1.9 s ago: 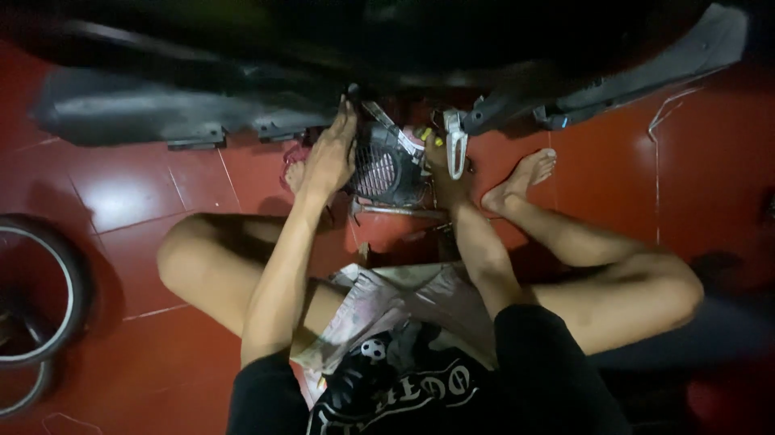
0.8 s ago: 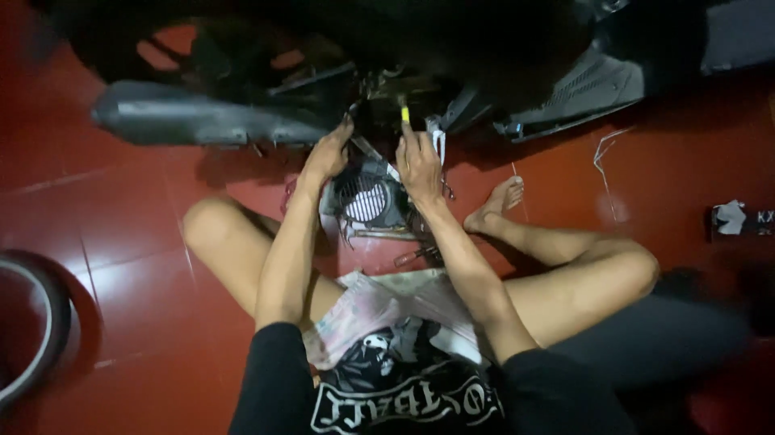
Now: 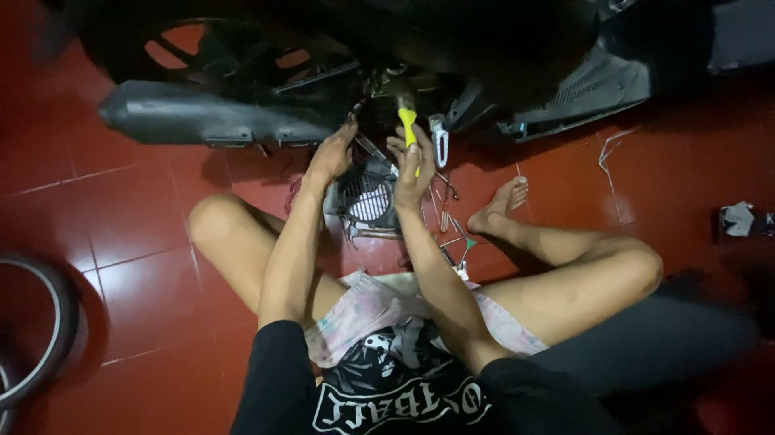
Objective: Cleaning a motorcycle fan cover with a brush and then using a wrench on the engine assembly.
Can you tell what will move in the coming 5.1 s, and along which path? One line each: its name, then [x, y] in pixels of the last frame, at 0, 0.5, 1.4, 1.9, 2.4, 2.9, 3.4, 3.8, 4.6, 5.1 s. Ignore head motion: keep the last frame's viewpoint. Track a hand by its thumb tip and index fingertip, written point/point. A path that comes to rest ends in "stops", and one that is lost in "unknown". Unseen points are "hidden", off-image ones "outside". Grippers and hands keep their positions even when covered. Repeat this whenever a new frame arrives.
yellow-handled brush: [409, 130] [396, 125] [385, 119] [409, 116] [380, 128] [389, 104] [377, 109] [372, 118] [385, 125] [388, 138]
left hand: [352, 148]/[359, 121] [350, 147]/[357, 123] [350, 148]/[358, 122] [350, 148]/[358, 123] [355, 146]/[361, 123] [356, 146]/[366, 120] [364, 143]/[371, 113] [363, 145]/[370, 115] [351, 141]/[354, 135] [349, 147]/[353, 148]
right hand: [413, 143]/[414, 126] [385, 142]/[403, 124] [381, 142]/[391, 123] [397, 137]/[408, 117] [372, 150]/[381, 131] [377, 115]/[381, 108] [364, 108]/[371, 99] [368, 122]/[371, 122] [380, 128]/[380, 107] [379, 145]/[379, 131]

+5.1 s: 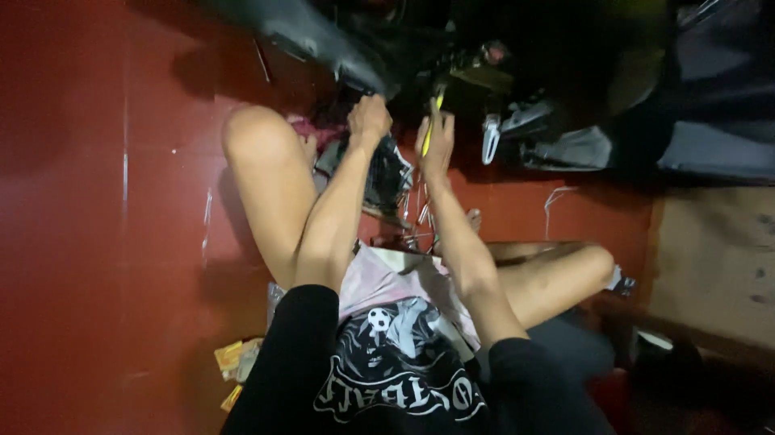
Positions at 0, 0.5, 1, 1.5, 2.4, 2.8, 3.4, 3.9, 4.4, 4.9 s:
yellow-handled brush: [434, 118] [428, 192] [430, 182] [432, 175] [398, 160] [437, 161] [426, 120] [427, 128] [453, 140] [425, 138]
black slotted fan cover: [378, 173] [360, 163] [347, 168] [335, 145] [351, 153] [340, 147] [341, 148] [345, 148] [343, 150] [341, 153]
left hand: [382, 111]/[382, 113] [334, 181]/[325, 183] [313, 160]/[308, 165] [299, 149]/[291, 143] [321, 160]/[318, 166] [306, 153]/[305, 160] [317, 161]/[313, 162] [326, 167]/[319, 163] [324, 167]/[315, 164] [318, 168]/[307, 163]
right hand: [423, 122]/[427, 108] [415, 186]/[418, 190] [428, 184]/[425, 177] [433, 170]/[434, 166] [391, 160]/[391, 153] [441, 161]/[438, 157] [422, 127]/[429, 111] [420, 130]/[430, 118] [448, 141]/[446, 134] [414, 138]/[420, 127]

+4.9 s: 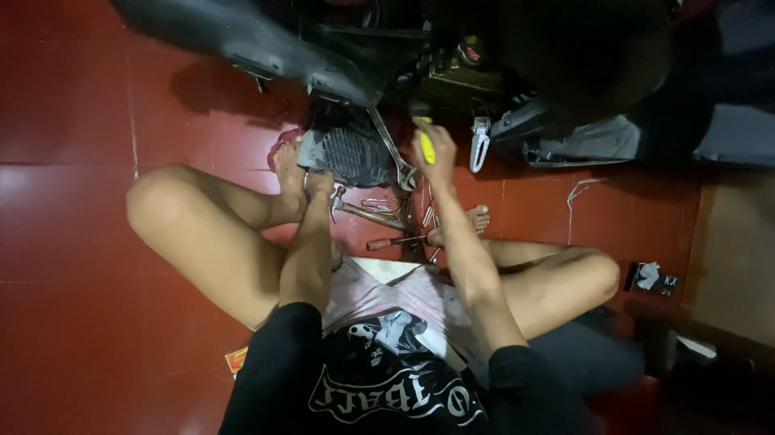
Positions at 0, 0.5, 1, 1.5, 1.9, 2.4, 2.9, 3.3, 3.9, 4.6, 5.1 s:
yellow-handled brush: [425, 138] [417, 137] [416, 147] [414, 116] [398, 126] [402, 129] [407, 132] [457, 149] [414, 137] [442, 148] [486, 163]
left hand: [323, 170]/[313, 166] [327, 166]/[317, 162] [329, 172]/[324, 170] [338, 174]/[340, 177] [347, 170]/[343, 172] [344, 170]/[343, 173] [346, 171]/[344, 173] [342, 171]/[345, 175] [340, 174]/[341, 174] stops
right hand: [413, 138]/[419, 126] [411, 136]/[416, 124] [418, 144]/[418, 139] [410, 129]/[407, 117] [393, 138]/[391, 127] [395, 140]/[393, 131] [401, 134]/[397, 130] [446, 134]/[456, 138] [403, 138]/[403, 133] [423, 141]/[425, 140] [492, 142]/[478, 139]

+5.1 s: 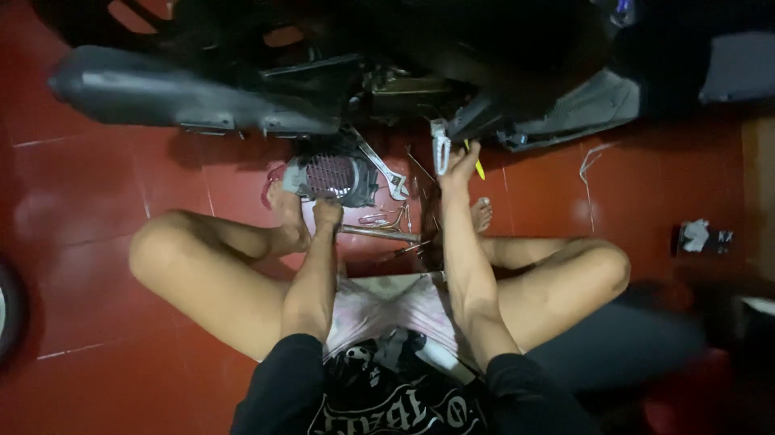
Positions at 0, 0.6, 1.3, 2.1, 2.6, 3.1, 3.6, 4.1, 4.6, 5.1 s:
yellow-handled brush: [472, 156] [460, 146] [474, 143] [466, 138] [469, 145] [477, 148] [472, 148] [464, 148] [467, 147] [451, 154]
left hand: [334, 201]/[336, 202] [334, 201]/[329, 203] [345, 154]/[338, 150] [354, 128]/[348, 106] [346, 114]/[338, 121] [344, 113]/[335, 123] [344, 111]/[337, 125] [346, 109]/[339, 125] [344, 124]/[336, 130] [338, 127]/[330, 134]
right hand: [472, 134]/[459, 134] [453, 124]/[446, 119] [465, 119]/[461, 118] [460, 115]/[460, 113] [452, 119]/[453, 117] [445, 129]/[448, 126] [433, 134]/[435, 130] [427, 139]/[430, 134] [426, 140]/[429, 134] [436, 134]/[431, 129]

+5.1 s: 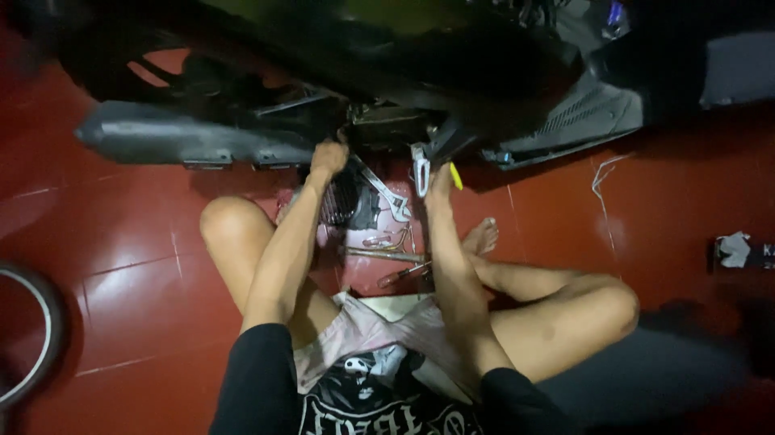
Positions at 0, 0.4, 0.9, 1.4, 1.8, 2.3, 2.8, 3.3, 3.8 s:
yellow-handled brush: [453, 172] [446, 198] [372, 155] [357, 156] [361, 147] [354, 155] [358, 148] [345, 151] [360, 147]
right hand: [437, 154]/[432, 149] [428, 183]/[431, 185] [371, 160]/[372, 140] [355, 152]/[361, 143] [353, 138]/[357, 136] [346, 150]/[354, 148] [349, 146]/[353, 146] [343, 144]/[348, 143] [355, 136]/[360, 139]

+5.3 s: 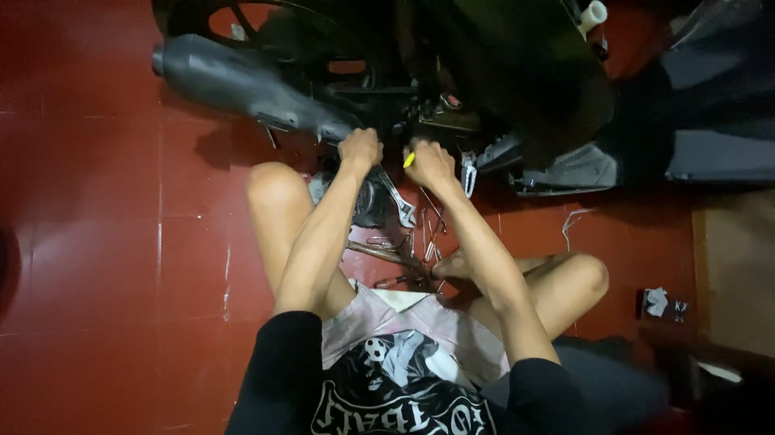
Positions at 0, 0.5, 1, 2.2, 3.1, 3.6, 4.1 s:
yellow-handled brush: [412, 153] [411, 172] [427, 151] [414, 152] [411, 151] [404, 150] [414, 171]
right hand: [403, 148]/[410, 148] [401, 160]/[407, 164] [420, 132]/[412, 137] [418, 127]/[407, 131] [403, 134]/[399, 137] [396, 136]/[394, 139] [409, 156]/[412, 155]

